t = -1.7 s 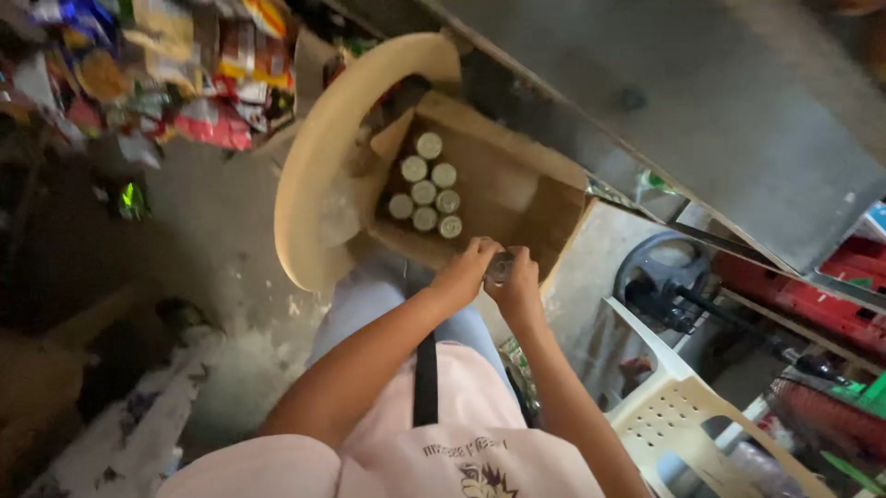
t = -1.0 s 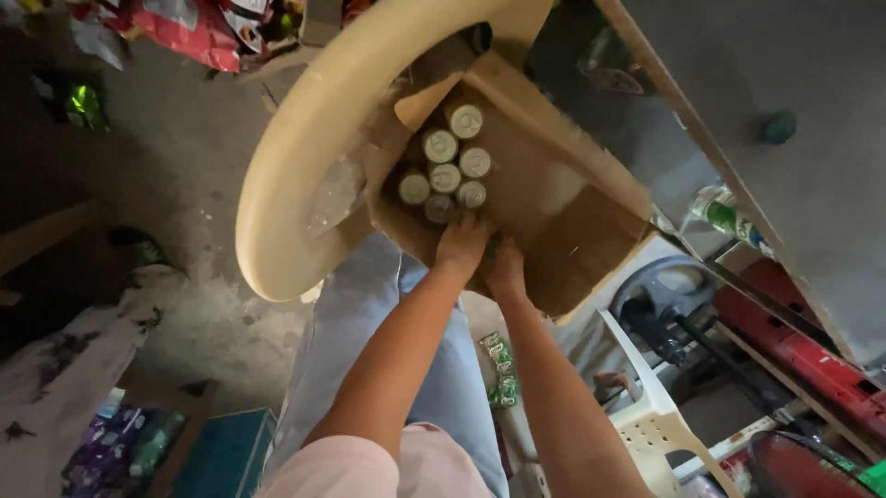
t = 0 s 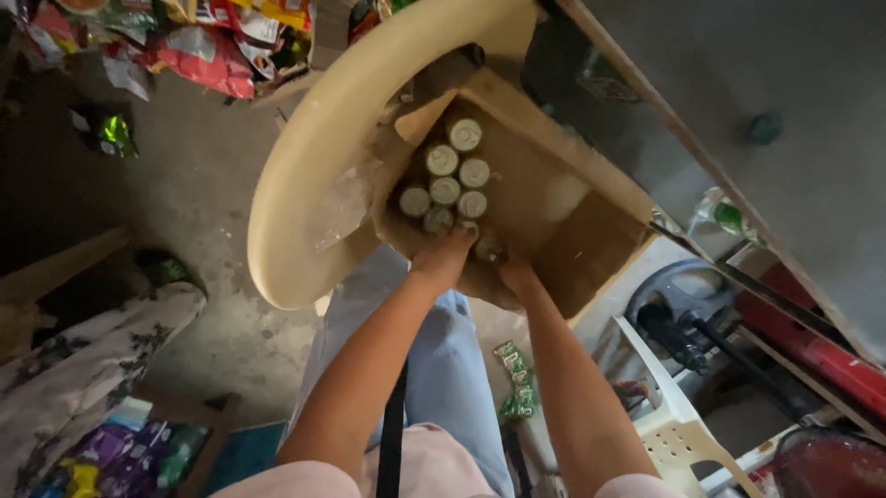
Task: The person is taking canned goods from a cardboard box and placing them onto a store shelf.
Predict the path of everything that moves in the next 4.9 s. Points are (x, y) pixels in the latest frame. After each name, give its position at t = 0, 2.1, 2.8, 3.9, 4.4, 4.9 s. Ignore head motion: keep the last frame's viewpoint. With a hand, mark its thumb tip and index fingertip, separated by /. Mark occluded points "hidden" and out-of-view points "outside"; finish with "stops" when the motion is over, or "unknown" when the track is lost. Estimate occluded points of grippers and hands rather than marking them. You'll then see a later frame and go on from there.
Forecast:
yellow Argentina corned beef can: (489, 249) hidden hidden (497, 229) stops
yellow Argentina corned beef can: hidden hidden (487, 339) (498, 133) (486, 156) (486, 156)

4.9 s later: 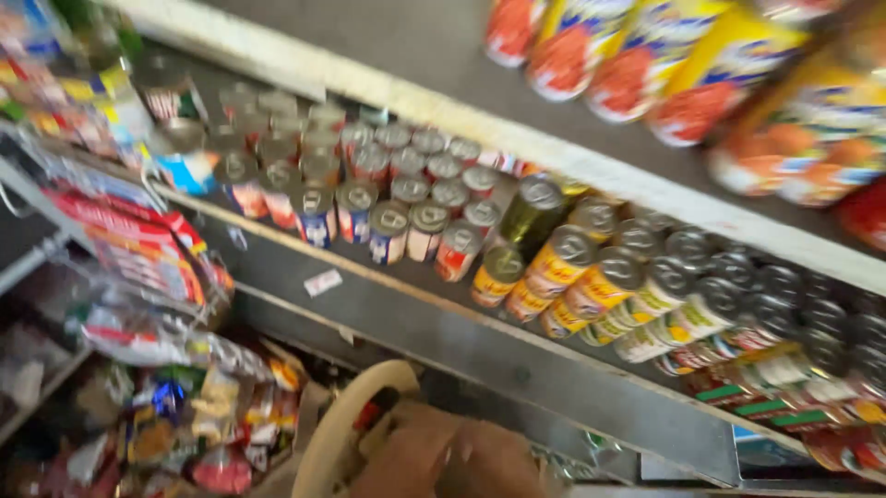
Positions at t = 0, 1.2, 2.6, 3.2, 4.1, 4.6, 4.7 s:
yellow Argentina corned beef can: hidden (650, 39) (461, 444) (441, 390) (470, 475) stops
yellow Argentina corned beef can: (640, 62) (640, 62) (640, 62) (640, 62) (640, 62) (680, 83) (675, 82)
left hand: (445, 457)/(449, 443) (613, 91)/(621, 24) (465, 463)/(452, 442) (440, 408)/(444, 406) (516, 396)/(527, 375) (660, 109)/(711, 32) (649, 112)/(697, 38)

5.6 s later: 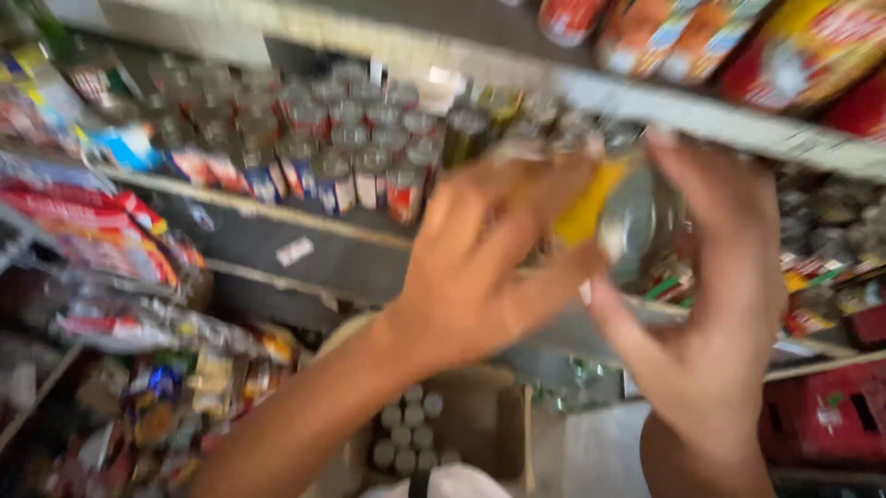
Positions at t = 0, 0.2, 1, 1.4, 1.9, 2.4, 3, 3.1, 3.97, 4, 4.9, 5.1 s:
yellow Argentina corned beef can: (609, 214) (536, 324) (454, 364) (451, 350) (440, 355) (449, 330) stops
yellow Argentina corned beef can: hidden hidden hidden hidden hidden hidden outside outside outside outside (479, 351) (472, 340)
left hand: (558, 249)/(588, 214) (511, 358)/(516, 315) (449, 370)/(444, 360) (441, 361)/(447, 358) (433, 365)/(438, 365) (426, 422)/(424, 423) outside outside outside outside (478, 368)/(464, 345) (465, 364)/(458, 344)
right hand: (582, 267)/(658, 146) (513, 354)/(537, 295) (443, 367)/(458, 347) (434, 351)/(445, 333) (444, 364)/(445, 343) (437, 431)/(429, 432) outside outside unknown

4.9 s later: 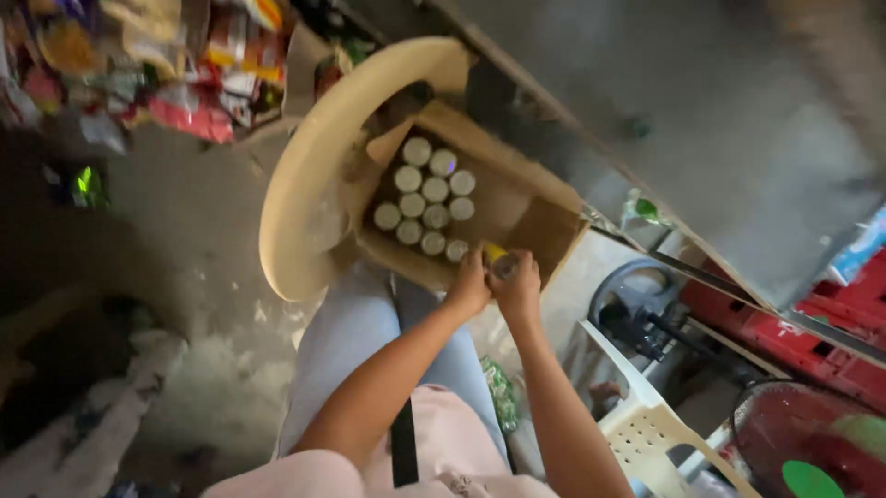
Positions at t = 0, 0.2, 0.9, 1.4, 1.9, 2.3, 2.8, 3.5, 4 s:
yellow Argentina corned beef can: (500, 261) (493, 233) (466, 219) stops
yellow Argentina corned beef can: hidden hidden hidden hidden hidden hidden hidden (683, 383) (506, 245)
left hand: (487, 275)/(481, 240) (469, 253)/(469, 225) (455, 246)/(457, 220) (451, 243)/(450, 233) (562, 327)/(597, 296) unknown
right hand: (489, 269)/(512, 249) (484, 233)/(504, 219) (471, 222)/(474, 207) (483, 246)/(477, 238) (616, 312)/(606, 274) unknown

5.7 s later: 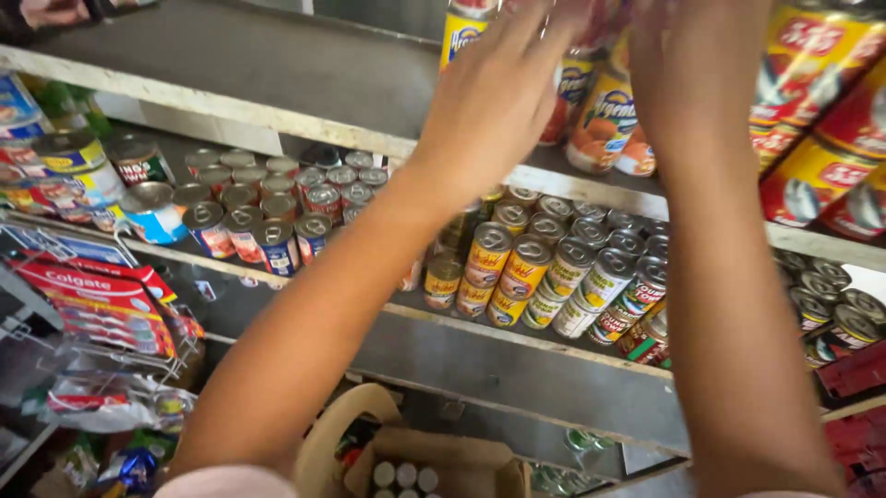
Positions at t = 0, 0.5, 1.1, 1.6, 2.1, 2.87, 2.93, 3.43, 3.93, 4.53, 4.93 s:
yellow Argentina corned beef can: (602, 21) (561, 170) (528, 292) (471, 477) (457, 417) (454, 454) stops
yellow Argentina corned beef can: hidden hidden hidden hidden hidden hidden hidden hidden outside outside (586, 222)
left hand: (532, 105)/(558, 46) outside (549, 314)/(513, 244) (449, 471)/(451, 442) (450, 451)/(434, 440) (432, 460)/(424, 450) (435, 467)/(429, 460) (431, 365)/(436, 342) outside outside (554, 234)/(523, 159)

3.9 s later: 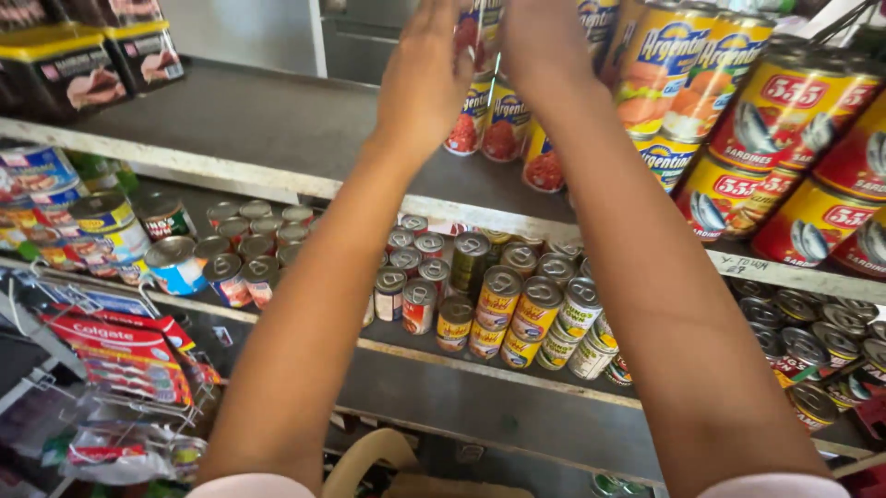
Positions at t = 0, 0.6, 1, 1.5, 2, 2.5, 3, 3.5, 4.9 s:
yellow Argentina corned beef can: (479, 35) (482, 30) (535, 230) outside outside outside outside outside hidden
left hand: (465, 58)/outside (481, 57)/outside (549, 266)/(511, 195) outside/(505, 487) outside outside outside (513, 292)/(518, 268) outside/(581, 462)
right hand: (515, 32)/(514, 15) (493, 52)/(500, 32) (553, 239)/(577, 183) outside/(504, 482) outside outside outside/(461, 497) (540, 278)/(528, 238) outside/(614, 463)

